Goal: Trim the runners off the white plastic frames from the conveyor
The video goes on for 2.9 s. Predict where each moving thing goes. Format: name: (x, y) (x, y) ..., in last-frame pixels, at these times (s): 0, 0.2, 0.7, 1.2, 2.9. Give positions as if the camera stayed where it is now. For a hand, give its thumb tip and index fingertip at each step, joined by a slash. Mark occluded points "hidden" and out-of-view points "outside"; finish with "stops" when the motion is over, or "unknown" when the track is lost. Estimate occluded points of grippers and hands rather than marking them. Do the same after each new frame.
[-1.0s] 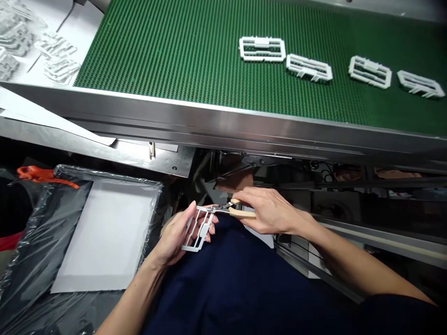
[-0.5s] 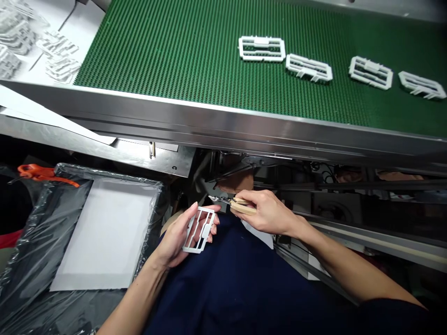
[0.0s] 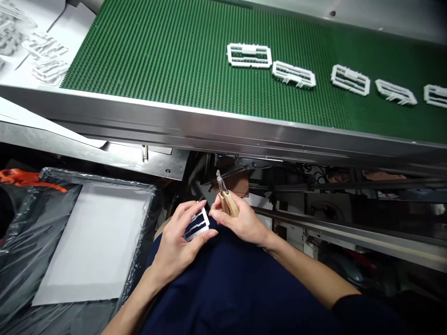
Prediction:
white plastic frame: (196, 225) (196, 226) (195, 219) (202, 211) hidden
white plastic frame: (249, 56) (249, 56) (249, 56) (249, 56) (300, 47)
cutting pliers with tan handles: (226, 196) (223, 197) (218, 199) (236, 188) (230, 17)
left hand: (211, 229)/(208, 202) (212, 230)/(208, 202) (211, 226)/(200, 194) (182, 214)/(174, 198) unknown
right hand: (213, 214)/(217, 209) (207, 216)/(213, 209) (205, 216)/(211, 210) (219, 206)/(224, 198) (248, 53)/(243, 27)

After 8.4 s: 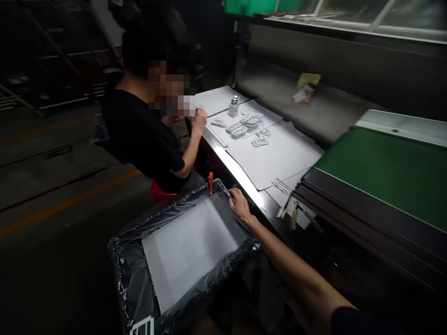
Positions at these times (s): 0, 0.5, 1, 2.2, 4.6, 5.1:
white plastic frame: (142, 328) outside outside outside hidden hidden
orange-handled screwdriver: (211, 182) hidden hidden (213, 200) (201, 200) (207, 192)
left hand: (144, 302)/(142, 305) outside outside outside unknown

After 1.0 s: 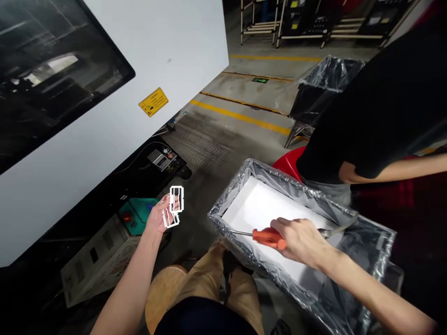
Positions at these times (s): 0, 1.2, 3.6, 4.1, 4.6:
white plastic frame: (170, 216) (176, 229) hidden hidden (234, 237)
white plastic frame: (177, 198) (188, 204) hidden hidden (246, 227)
orange-handled screwdriver: hidden (382, 247) (386, 235) (376, 226) (350, 242)
left hand: (174, 200)/(173, 197) (183, 202)/(185, 198) unknown

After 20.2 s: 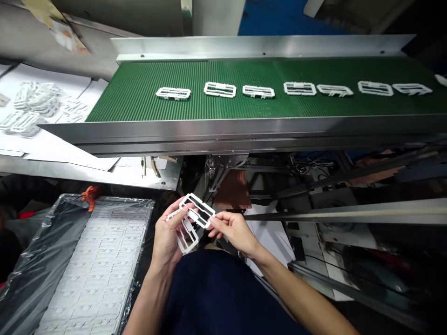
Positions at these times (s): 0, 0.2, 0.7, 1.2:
white plastic frame: (185, 235) (174, 247) (136, 259) (106, 273)
white plastic frame: (198, 210) (198, 217) (146, 243) (128, 252)
left hand: (193, 209)/(187, 199) (174, 211)/(181, 211) (149, 229)/(152, 220) (118, 236)/(136, 227)
right hand: (212, 219)/(210, 225) (210, 220)/(213, 225) (141, 195)/(146, 190) unknown

